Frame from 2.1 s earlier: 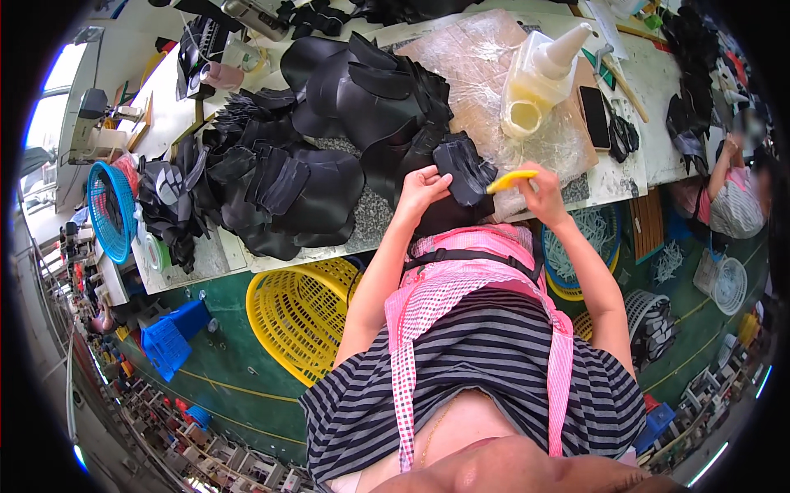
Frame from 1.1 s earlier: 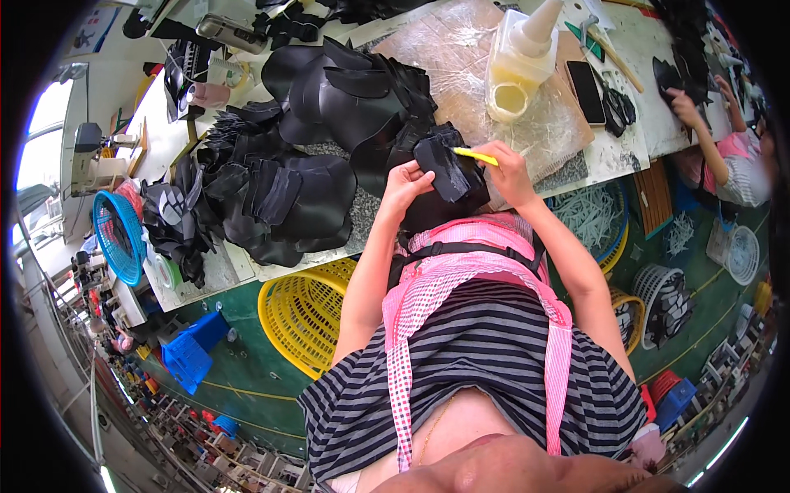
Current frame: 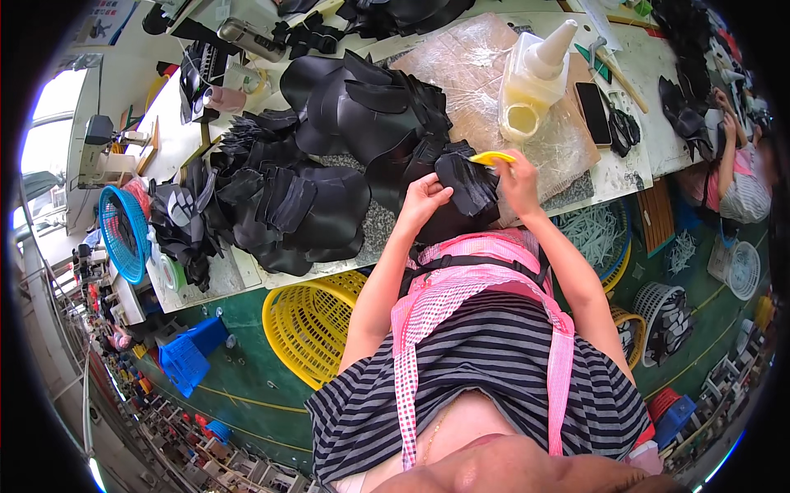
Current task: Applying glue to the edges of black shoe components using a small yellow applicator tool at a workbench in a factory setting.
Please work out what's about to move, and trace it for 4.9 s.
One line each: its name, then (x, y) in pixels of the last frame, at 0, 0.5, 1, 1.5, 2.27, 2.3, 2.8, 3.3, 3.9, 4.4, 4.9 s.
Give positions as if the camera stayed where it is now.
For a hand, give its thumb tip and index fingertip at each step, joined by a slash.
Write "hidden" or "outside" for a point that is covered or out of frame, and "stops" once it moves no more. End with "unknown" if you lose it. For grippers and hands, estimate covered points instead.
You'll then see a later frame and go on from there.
yellow glue applicator brush: (492, 157) (535, 176) (548, 181) (561, 173) (542, 129) (535, 127) (491, 149) (511, 202) (535, 119) (479, 154) (529, 193)
stack of black shoe pieces: (459, 197) (456, 195) (452, 202) (295, 169) hidden hidden hidden hidden hidden hidden hidden
left hand: (451, 190)/(453, 178) (433, 184)/(435, 152) (432, 191)/(436, 180) (261, 170)/(257, 160) (242, 180)/(227, 177) (270, 169)/(258, 163) (472, 195)/(443, 165) (465, 194)/(442, 165) (445, 195)/(435, 193) stops
right hand: (497, 158)/(495, 157) (535, 177)/(533, 179) (550, 182)/(545, 185) (565, 172)/(558, 178) (548, 136)/(549, 131) (544, 129)/(544, 123) (494, 150)/(493, 152) (520, 202)/(513, 196) (535, 124)/(535, 120) (483, 156)/(482, 154) (530, 195)/(526, 188)

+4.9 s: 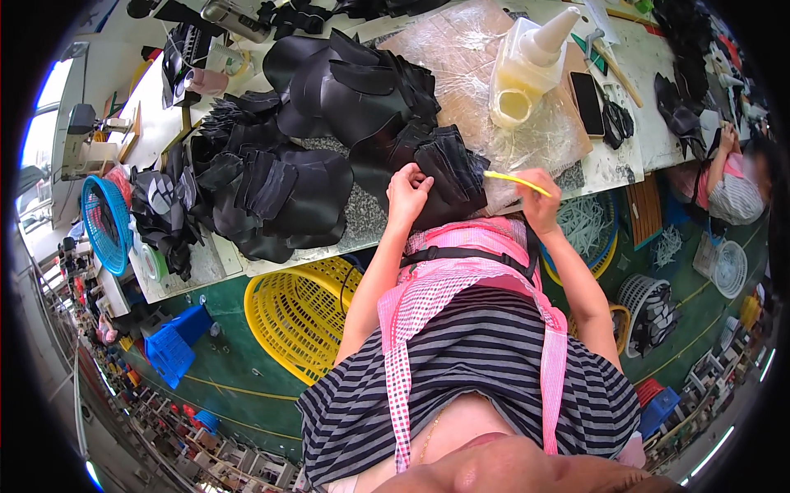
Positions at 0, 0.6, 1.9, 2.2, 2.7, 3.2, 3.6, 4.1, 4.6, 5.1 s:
yellow glue applicator brush: (518, 181) (480, 124) (469, 121) (496, 181) (472, 153) (486, 200) (479, 168) (485, 167) (522, 109) (470, 128)
left hand: (432, 180)/(423, 173) (431, 181)/(424, 174) (415, 174)/(418, 153) (413, 169)/(418, 150) (413, 169)/(426, 148) (415, 169)/(426, 153) (415, 170)/(423, 154) (416, 169)/(423, 154) (422, 170)/(426, 147) (418, 171)/(425, 147)
right hand: (519, 183)/(515, 175) (482, 129)/(479, 128) (475, 127)/(470, 120) (503, 179)/(496, 174) (479, 158)/(469, 150) (494, 204)/(487, 196) (484, 169)/(484, 164) (489, 169)/(483, 165) (529, 113)/(528, 112) (474, 128)/(473, 127)

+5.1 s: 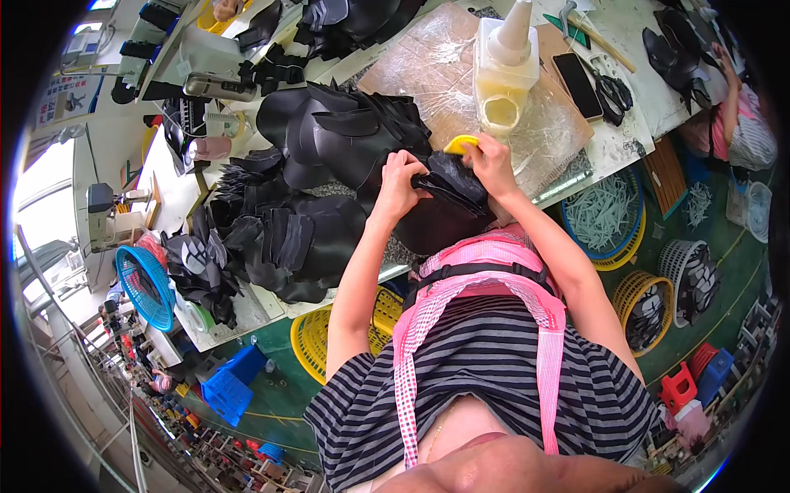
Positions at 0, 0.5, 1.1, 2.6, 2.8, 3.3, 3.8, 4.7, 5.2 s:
yellow glue applicator brush: (462, 144) (506, 167) (470, 132) (537, 174) (543, 176) (540, 159) (557, 137) (539, 115) (538, 121)
stack of black shoe pieces: (444, 207) (443, 205) (445, 203) (438, 200) (440, 204) (438, 206) (283, 236) hidden hidden
left hand: (424, 196)/(425, 172) (424, 193)/(422, 170) (428, 193)/(429, 168) (436, 173)/(424, 154) (435, 177)/(425, 161) (404, 213)/(406, 206) (248, 241)/(245, 244) (317, 212)/(310, 212) (433, 201)/(418, 198)
right hand: (466, 144)/(466, 143) (506, 173)/(505, 173) (472, 133)/(470, 132) (541, 174)/(536, 174) (547, 177)/(541, 176) (543, 158)/(537, 163) (563, 135)/(558, 141) (539, 117)/(541, 121) (540, 120)/(536, 125)

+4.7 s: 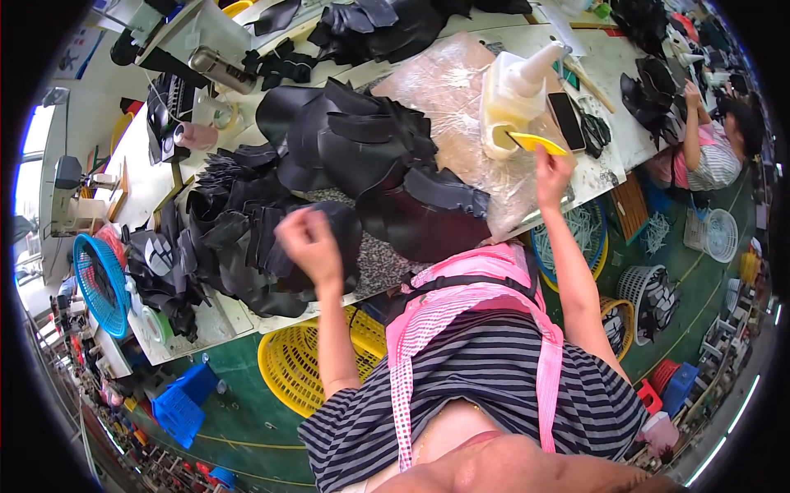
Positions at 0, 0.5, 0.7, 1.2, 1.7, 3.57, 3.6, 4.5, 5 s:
yellow glue applicator brush: (538, 144) (535, 150) (532, 153) (436, 165) (460, 173) (496, 196) (499, 196) (458, 169) (456, 165)
stack of black shoe pieces: (434, 216) (446, 218) (434, 219) (440, 224) (442, 223) (442, 222) (442, 222) (449, 232) (438, 227)
left hand: (317, 214)/(309, 214) (436, 215)/(422, 210) (413, 203)/(399, 194) (425, 202)/(409, 191) (427, 203)/(410, 191) (422, 204)/(404, 186) (421, 204)/(404, 186) (411, 237)/(417, 230) (421, 216)/(416, 198)
right hand: (538, 146)/(538, 150) (538, 149)/(532, 153) (535, 152)/(529, 155) (443, 165)/(436, 162) (466, 175)/(460, 170) (499, 198)/(492, 195) (504, 198)/(498, 195) (465, 169)/(460, 165) (464, 169)/(459, 163)

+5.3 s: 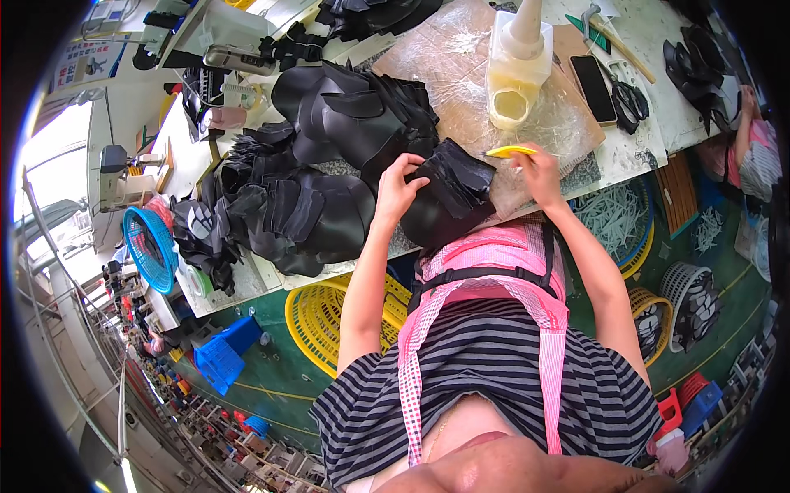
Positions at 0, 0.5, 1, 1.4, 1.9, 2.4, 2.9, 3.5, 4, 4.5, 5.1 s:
yellow glue applicator brush: (511, 152) (542, 163) (555, 166) (559, 167) (556, 160) (571, 138) (546, 125) (524, 101) stops
stack of black shoe pieces: (447, 195) (442, 203) (433, 219) (448, 192) (457, 196) (295, 211) hidden hidden hidden hidden hidden
small stack of black shoe pieces: hidden hidden hidden hidden (396, 179) (396, 179) (396, 179) (417, 187) (368, 169) (327, 110) (334, 116)
left hand: (427, 182)/(418, 165) (412, 199)/(409, 188) (392, 218)/(386, 190) (427, 176)/(416, 152) (448, 195)/(433, 179) (277, 226)/(256, 218) (240, 252)/(224, 261) (425, 172)/(412, 161) (350, 162)/(339, 159) (302, 124)/(278, 119) (314, 106)/(317, 107)
right hand: (516, 154)/(512, 150) (543, 163)/(540, 160) (555, 164)/(550, 167) (560, 166)/(555, 169) (558, 158)/(552, 166) (583, 133)/(577, 138) (554, 127)/(553, 130) (529, 131)/(540, 138) (379, 139)/(374, 121) (359, 92)/(365, 66) (351, 118)/(365, 101)

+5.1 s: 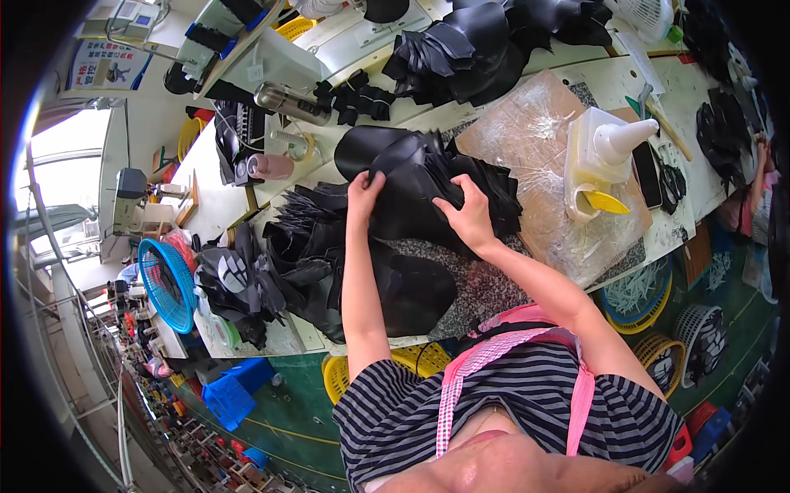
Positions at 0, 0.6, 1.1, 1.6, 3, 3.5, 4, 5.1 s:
yellow glue applicator brush: (605, 202) (605, 202) (605, 202) (605, 202) (605, 202) (595, 240) (577, 283) (542, 254)
small stack of black shoe pieces: (411, 191) (413, 190) (421, 214) (499, 274) (514, 272) (518, 270) (520, 267) (516, 272)
fanned stack of black shoe pieces: (365, 149) (365, 149) (378, 183) (387, 185) (421, 206) stops
left hand: (380, 172)/(381, 172) (389, 202)/(393, 184) (358, 198)/(348, 184) (367, 184)/(355, 180) (532, 264)/(516, 266) (531, 248)/(525, 253) (529, 247)/(527, 253) (507, 255)/(508, 253)
right hand: (437, 200)/(452, 183) (430, 185)/(454, 147) (438, 207)/(431, 195) (521, 270)/(536, 250) (602, 205)/(606, 199) (596, 238)/(594, 236) (583, 276)/(580, 273) (553, 247)/(545, 241)

